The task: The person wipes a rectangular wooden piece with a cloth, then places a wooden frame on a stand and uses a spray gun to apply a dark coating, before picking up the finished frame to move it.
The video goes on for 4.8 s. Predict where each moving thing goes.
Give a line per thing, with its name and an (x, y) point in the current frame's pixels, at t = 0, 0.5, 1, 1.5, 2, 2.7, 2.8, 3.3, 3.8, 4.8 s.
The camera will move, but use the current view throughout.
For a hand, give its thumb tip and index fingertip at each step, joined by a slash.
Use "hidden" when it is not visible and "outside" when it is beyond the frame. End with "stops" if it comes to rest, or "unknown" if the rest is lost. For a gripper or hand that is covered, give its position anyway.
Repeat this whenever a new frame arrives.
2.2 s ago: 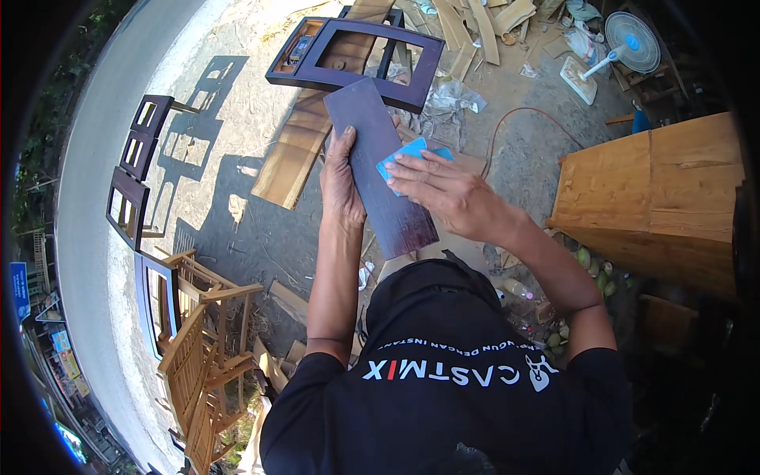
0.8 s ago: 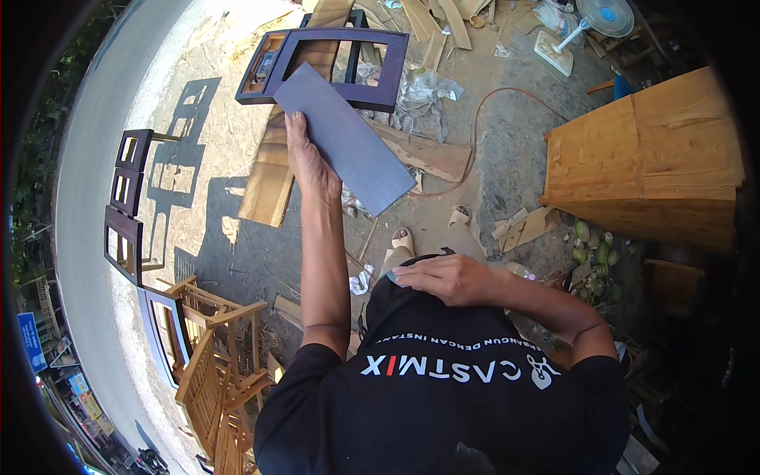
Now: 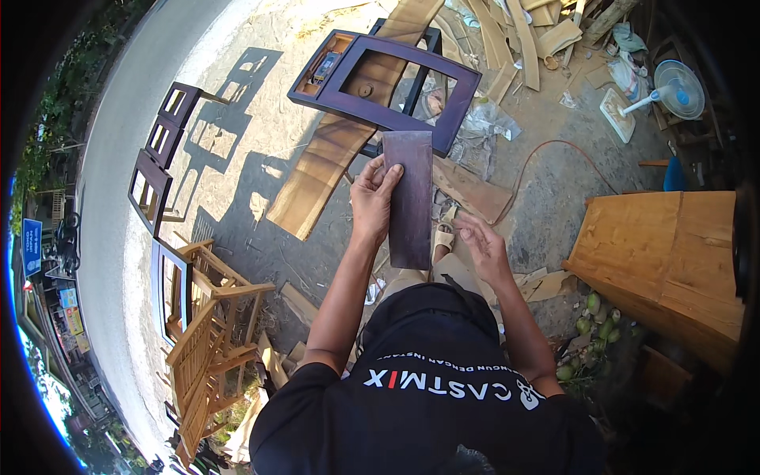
dark rectangular wooden panel: (410, 199) (364, 93) (337, 67) (338, 71) (338, 71) (335, 76) (339, 73) (337, 76) (342, 75) (349, 59)
left hand: (398, 167)/(393, 153) (326, 141)/(320, 126) (312, 100)/(296, 92) (319, 97)/(310, 92) (317, 95)/(311, 96) (320, 101)/(309, 101) (320, 99)/(310, 100) (327, 89)/(314, 85) (340, 86)/(319, 71) (296, 88)/(291, 83)
right hand: (462, 232)/(461, 217) (379, 79)/(379, 79) (354, 54)/(369, 48) (351, 56)/(367, 48) (352, 47)/(361, 35) (347, 40)/(360, 41) (352, 38)/(362, 40) (356, 46)/(368, 42) (362, 50)/(375, 43) (370, 27)/(377, 25)

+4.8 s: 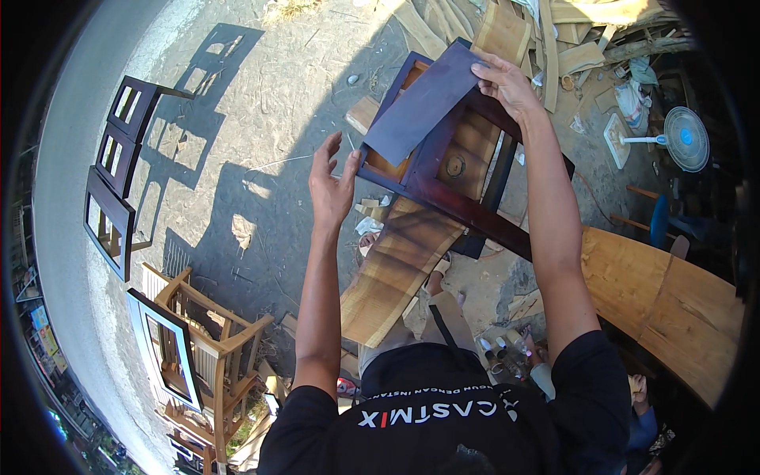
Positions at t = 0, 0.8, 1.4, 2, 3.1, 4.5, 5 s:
dark rectangular wooden panel: (425, 103) (425, 115) (399, 108) (395, 112) (401, 123) (393, 130) (395, 128)
left hand: (357, 152)/(341, 134) (386, 110)/(377, 97) (377, 151)/(360, 132) (374, 155)/(355, 133) (387, 126)/(372, 128) (408, 83)/(390, 99) (410, 81)/(391, 96)
right hand: (474, 70)/(473, 63) (446, 103)/(449, 100) (420, 99)/(427, 95) (427, 87)/(446, 72) (426, 81)/(443, 75) (404, 60)/(417, 65) (416, 73)/(421, 71)

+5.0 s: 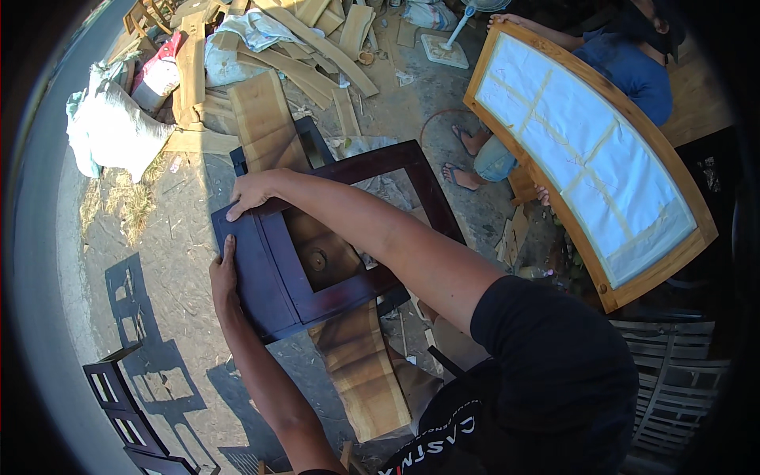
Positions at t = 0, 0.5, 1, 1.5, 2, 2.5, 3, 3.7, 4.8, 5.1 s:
dark rectangular wooden panel: (261, 273) (266, 276) (276, 283) (274, 284) (279, 274) stops
left hand: (231, 235)/(238, 250) (231, 237)/(243, 248) (239, 247)/(248, 256) (237, 259)/(254, 260) (244, 251)/(253, 255) (242, 240)/(253, 246) (243, 258)/(232, 250) (261, 279)/(241, 271) (257, 280)/(226, 273) (288, 305)/(250, 285)
right hand: (230, 223)/(236, 210) (225, 231)/(238, 214) (229, 238)/(240, 221) (232, 237)/(247, 221) (233, 233)/(244, 218) (237, 231)/(248, 219) (252, 194)/(257, 179) (308, 225)/(308, 214) (256, 213)/(255, 207) (255, 216)/(256, 207)

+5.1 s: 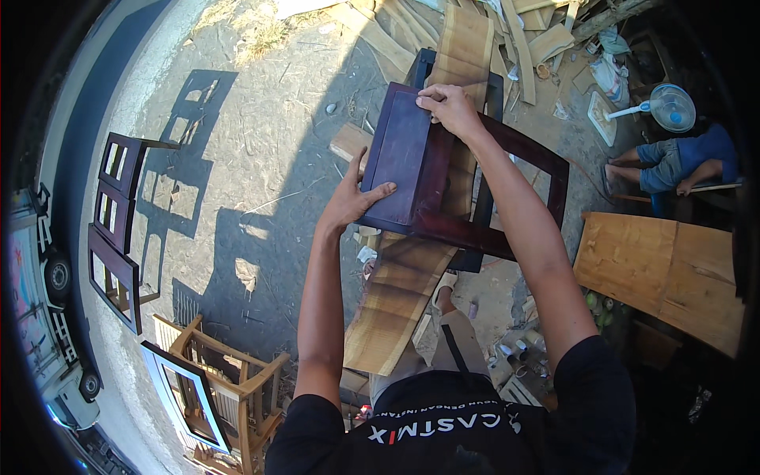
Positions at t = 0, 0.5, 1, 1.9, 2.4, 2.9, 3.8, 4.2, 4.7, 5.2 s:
left hand: (399, 187)/(367, 149) (403, 182)/(368, 143) (412, 182)/(365, 138) (424, 138)/(371, 108) (423, 137)/(374, 107) (426, 123)/(377, 100) (374, 158)/(372, 144) stops
right hand: (419, 102)/(421, 98) (427, 117)/(429, 92) (422, 116)/(426, 97) (428, 105)/(431, 104) (428, 105)/(429, 104) (427, 105)/(429, 107) (412, 107)/(429, 100) (411, 104)/(422, 102) (415, 103)/(424, 99) (417, 114)/(425, 98)

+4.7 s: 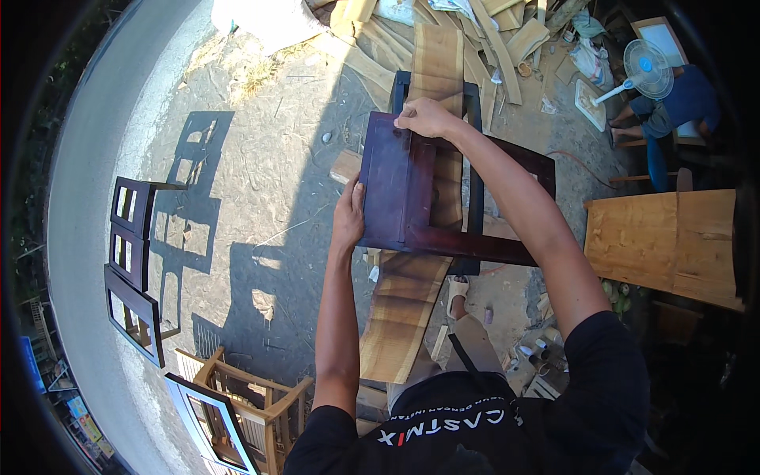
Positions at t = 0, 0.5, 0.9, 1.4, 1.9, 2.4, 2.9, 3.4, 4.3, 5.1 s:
dark rectangular wooden panel: (386, 180) (385, 179) (382, 177) (411, 123) (398, 177) (393, 177) (388, 178) (389, 176) (387, 176) (383, 179)
left hand: (359, 183)/(361, 174) (358, 184)/(360, 174) (357, 182)/(358, 170) (339, 183)/(335, 170) (386, 174)/(376, 160) (376, 185)/(363, 169) (390, 197)/(362, 166) (404, 212)/(356, 163) (397, 201)/(349, 165) (366, 201)/(335, 175)
right hand: (394, 126)/(402, 120) (397, 136)/(403, 119) (385, 115)/(396, 114) (472, 157)/(474, 131) (414, 187)/(417, 179) (410, 183)/(414, 178) (405, 182)/(412, 172) (420, 126)/(426, 114) (411, 116)/(414, 108) (522, 227)/(523, 218)

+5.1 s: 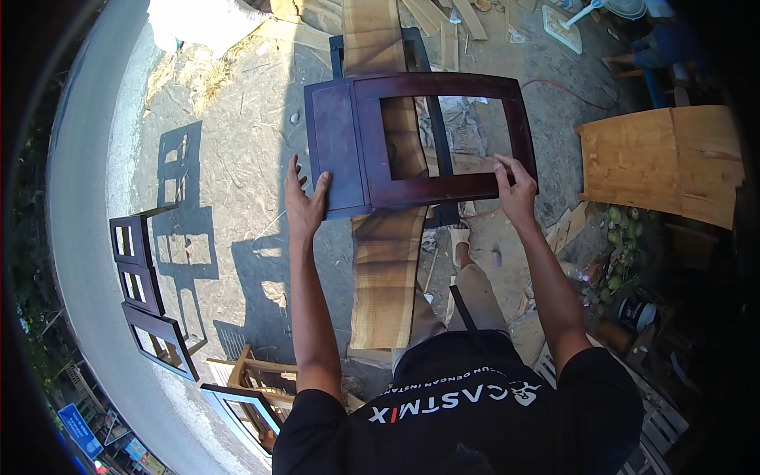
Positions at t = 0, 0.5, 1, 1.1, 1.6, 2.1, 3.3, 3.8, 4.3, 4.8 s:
spray gun with metal cup: hidden hidden hidden hidden (426, 430) (426, 430) (502, 386) (524, 295) (510, 274) (444, 268)
left hand: (327, 174)/(293, 157) (327, 193)/(311, 179) (526, 280)/(523, 275) (524, 280)/(525, 272) (452, 313)/(453, 308) (387, 345)/(408, 321) (471, 406)/(485, 398) (506, 348)/(512, 335) (537, 318)/(541, 312) (505, 312)/(508, 303)
right hand: (499, 165)/(499, 155) (507, 272)/(509, 265) (528, 346)/(522, 347) (505, 365)/(498, 365) (405, 412)/(397, 410) (411, 402)/(399, 401) (494, 419)/(509, 414) (511, 348)/(524, 327) (539, 343)/(534, 321) (484, 339)/(479, 315)

